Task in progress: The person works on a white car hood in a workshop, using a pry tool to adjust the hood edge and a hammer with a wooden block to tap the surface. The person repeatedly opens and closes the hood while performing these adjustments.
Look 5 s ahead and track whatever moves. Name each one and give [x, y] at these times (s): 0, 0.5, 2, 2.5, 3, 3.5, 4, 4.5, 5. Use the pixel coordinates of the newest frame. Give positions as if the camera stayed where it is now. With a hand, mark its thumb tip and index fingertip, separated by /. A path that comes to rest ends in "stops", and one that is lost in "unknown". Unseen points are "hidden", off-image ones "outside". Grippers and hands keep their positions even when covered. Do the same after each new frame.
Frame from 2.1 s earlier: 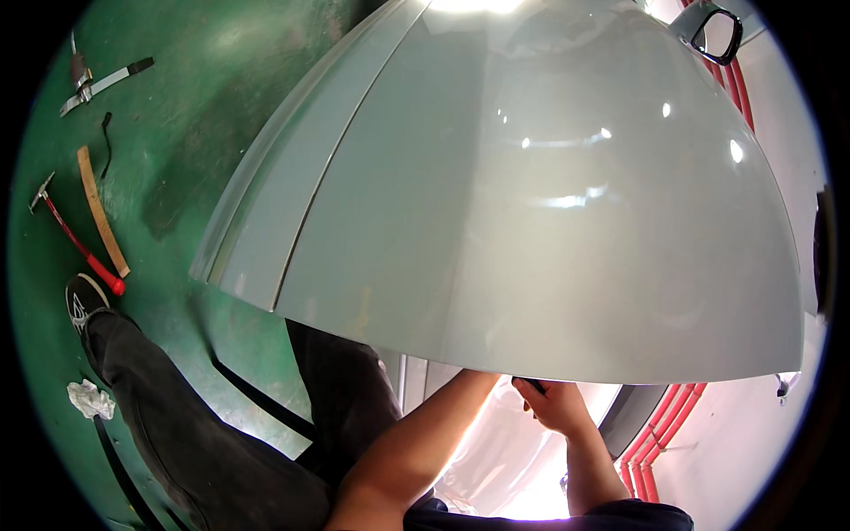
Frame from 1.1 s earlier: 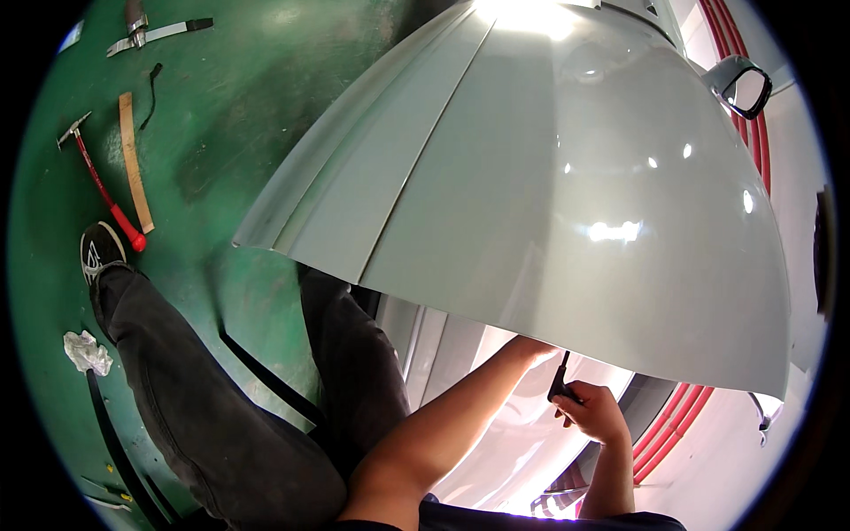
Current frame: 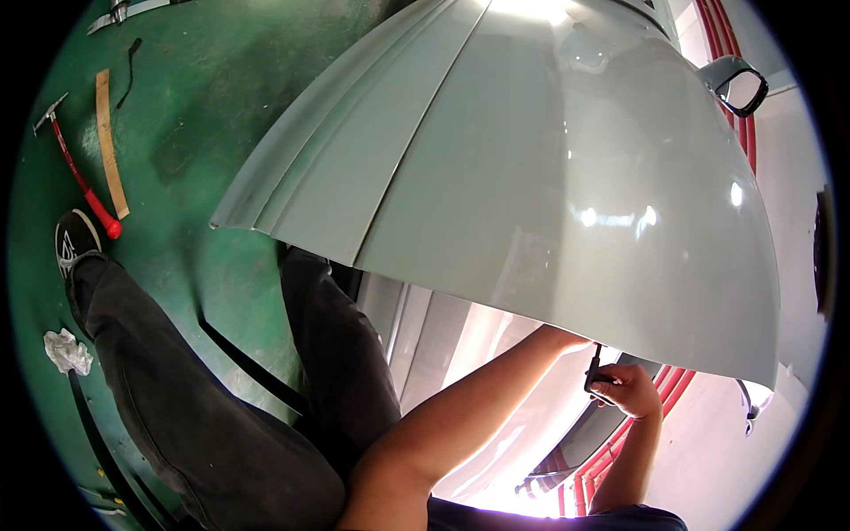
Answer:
long metal pry rod with black handle: [594, 369] [582, 366] [511, 313] [502, 340] [493, 340] [486, 336] [485, 333] [522, 345] [554, 359]
left hand: [602, 276]/[620, 287] [592, 270]/[610, 282] [523, 333]/[498, 345] [542, 302]/[526, 315] [531, 299]/[520, 318] [530, 295]/[517, 320] [532, 300]/[521, 324] [565, 284]/[559, 308] [582, 290]/[581, 309]
right hand: [593, 385]/[592, 381] [578, 380]/[579, 380] [465, 404]/[458, 395] [455, 419]/[449, 412] [438, 421]/[440, 417] [425, 410]/[427, 409] [416, 411]/[414, 404] [472, 416]/[475, 417] [526, 412]/[534, 414]

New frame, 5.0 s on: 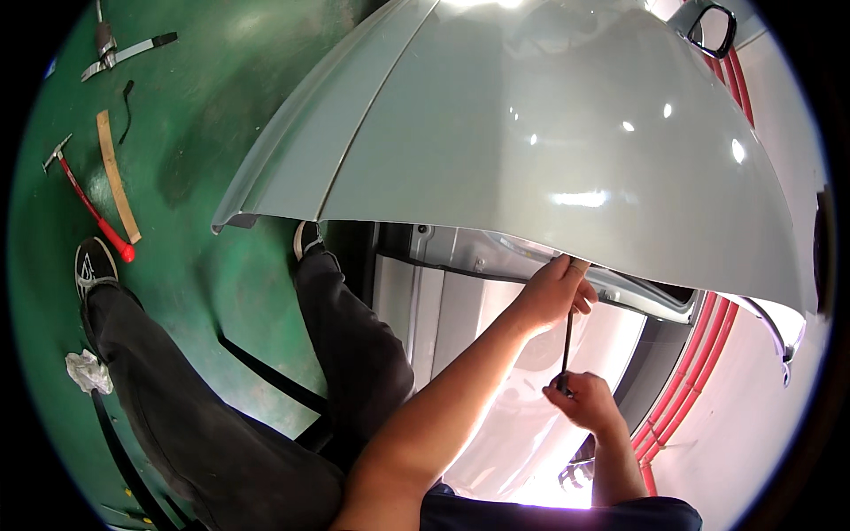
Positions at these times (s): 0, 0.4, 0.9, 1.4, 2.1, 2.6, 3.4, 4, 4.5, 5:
long metal pry rod with black handle: [568, 332] [582, 336] [568, 305] [613, 320] [607, 298] [546, 288] [594, 328] [579, 338] [574, 340] [558, 366]
left hand: [583, 253]/[588, 275] [589, 281]/[592, 299] [512, 270]/[496, 285] [285, 337]/[262, 351] [286, 358]/[263, 364] [552, 313]/[542, 318] [611, 338]/[609, 352] [594, 323]/[599, 352] [590, 333]/[588, 359] [582, 321]/[570, 352]
right hand: [548, 393]/[558, 395] [573, 371]/[580, 379] [570, 368]/[579, 362] [567, 371]/[570, 367] [544, 379]/[544, 372] [544, 367]/[563, 335] [581, 378]/[592, 377] [566, 382]/[580, 371] [560, 384]/[571, 371] [545, 387]/[560, 371]

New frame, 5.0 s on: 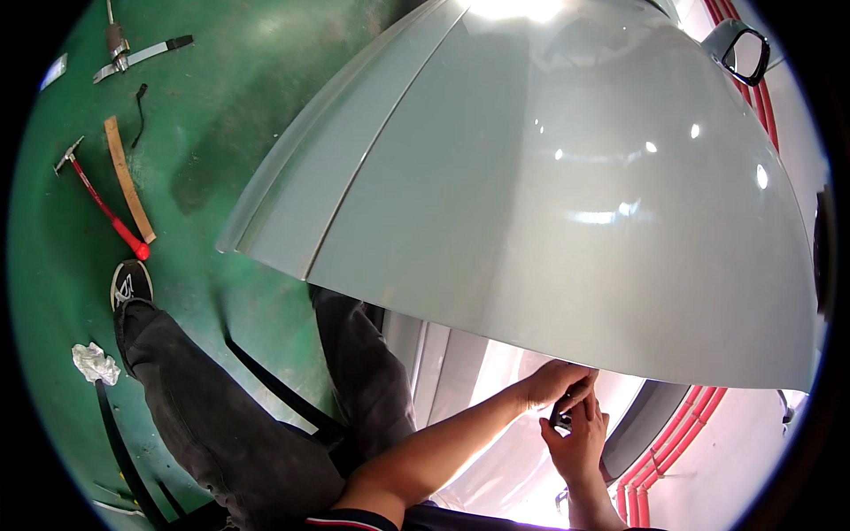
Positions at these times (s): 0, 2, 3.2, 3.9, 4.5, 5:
long metal pry rod with black handle: [560, 405] [543, 392] [545, 391] [549, 394] stops
left hand: [591, 363]/[574, 393] [568, 353]/[549, 373] [563, 354]/[566, 366] [564, 343]/[563, 367] [567, 344]/[566, 359] [567, 351]/[564, 369]
right hand: [546, 423]/[562, 408] [538, 391]/[540, 391] [534, 392]/[536, 392] [536, 397]/[539, 397] stops

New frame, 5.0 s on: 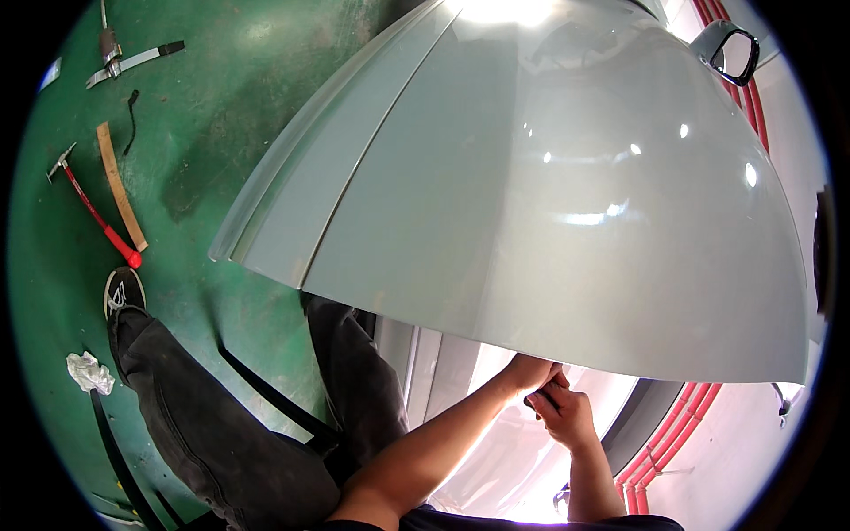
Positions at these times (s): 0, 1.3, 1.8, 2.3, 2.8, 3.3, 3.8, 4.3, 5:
left hand: [559, 352]/[557, 369] [555, 346]/[561, 360] [551, 345]/[557, 352] [543, 347]/[547, 353] [548, 343]/[555, 352] [547, 345]/[552, 350] [549, 351]/[547, 365] stops

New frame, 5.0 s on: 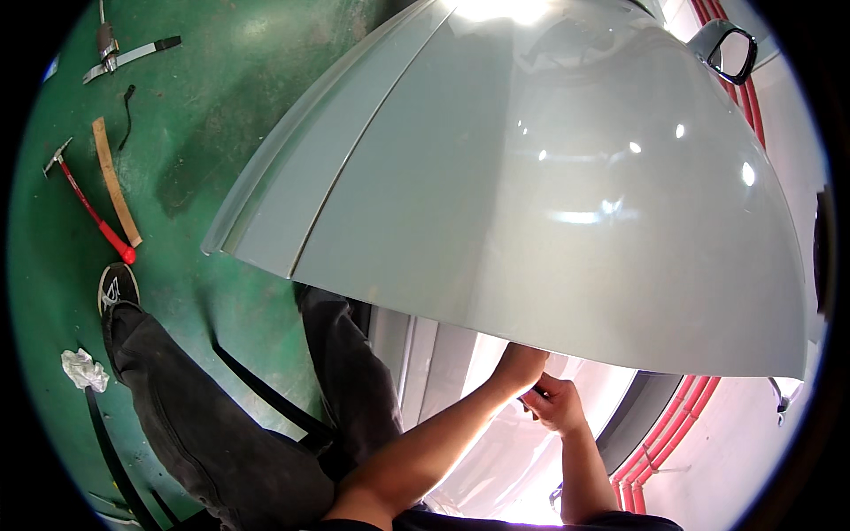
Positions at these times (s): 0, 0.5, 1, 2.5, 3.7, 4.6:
left hand: [547, 339]/[546, 357] [557, 363]/[545, 365] [547, 343]/[540, 358] [541, 334]/[532, 360] [531, 339]/[530, 345] [532, 351]/[535, 355]

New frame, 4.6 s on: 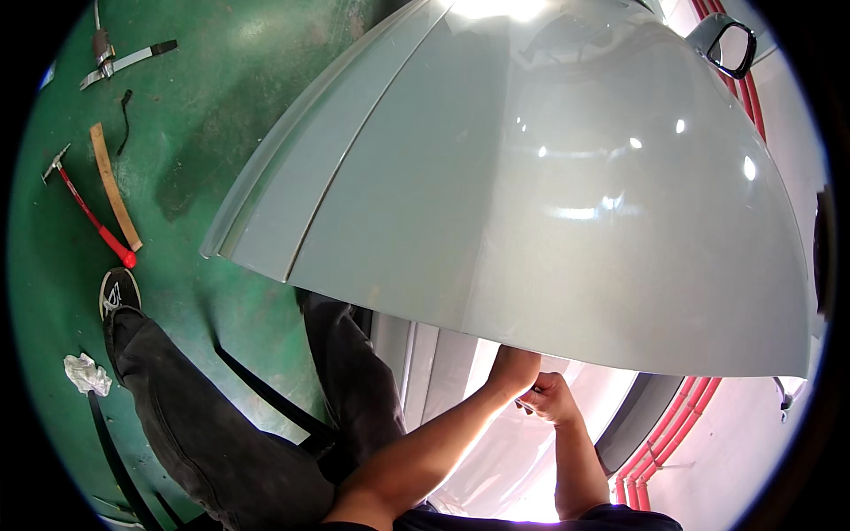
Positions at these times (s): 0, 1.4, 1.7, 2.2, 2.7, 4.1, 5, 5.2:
long metal pry rod with black handle: [534, 389] [526, 388] [507, 368] [403, 275] [396, 327] hidden [198, 306] [199, 247]
left hand: [534, 351]/[537, 354] [546, 337]/[535, 362] [543, 325]/[531, 345] [422, 321]/[406, 319] [380, 364]/[365, 347] outside [170, 340]/[160, 326] [168, 301]/[163, 291]
right hand: [513, 392]/[514, 394] [513, 394]/[512, 394] [497, 402]/[496, 398] [365, 405]/[363, 384] [340, 459]/[331, 444] [187, 416]/[184, 406] [164, 348]/[168, 340] [141, 283]/[151, 256]

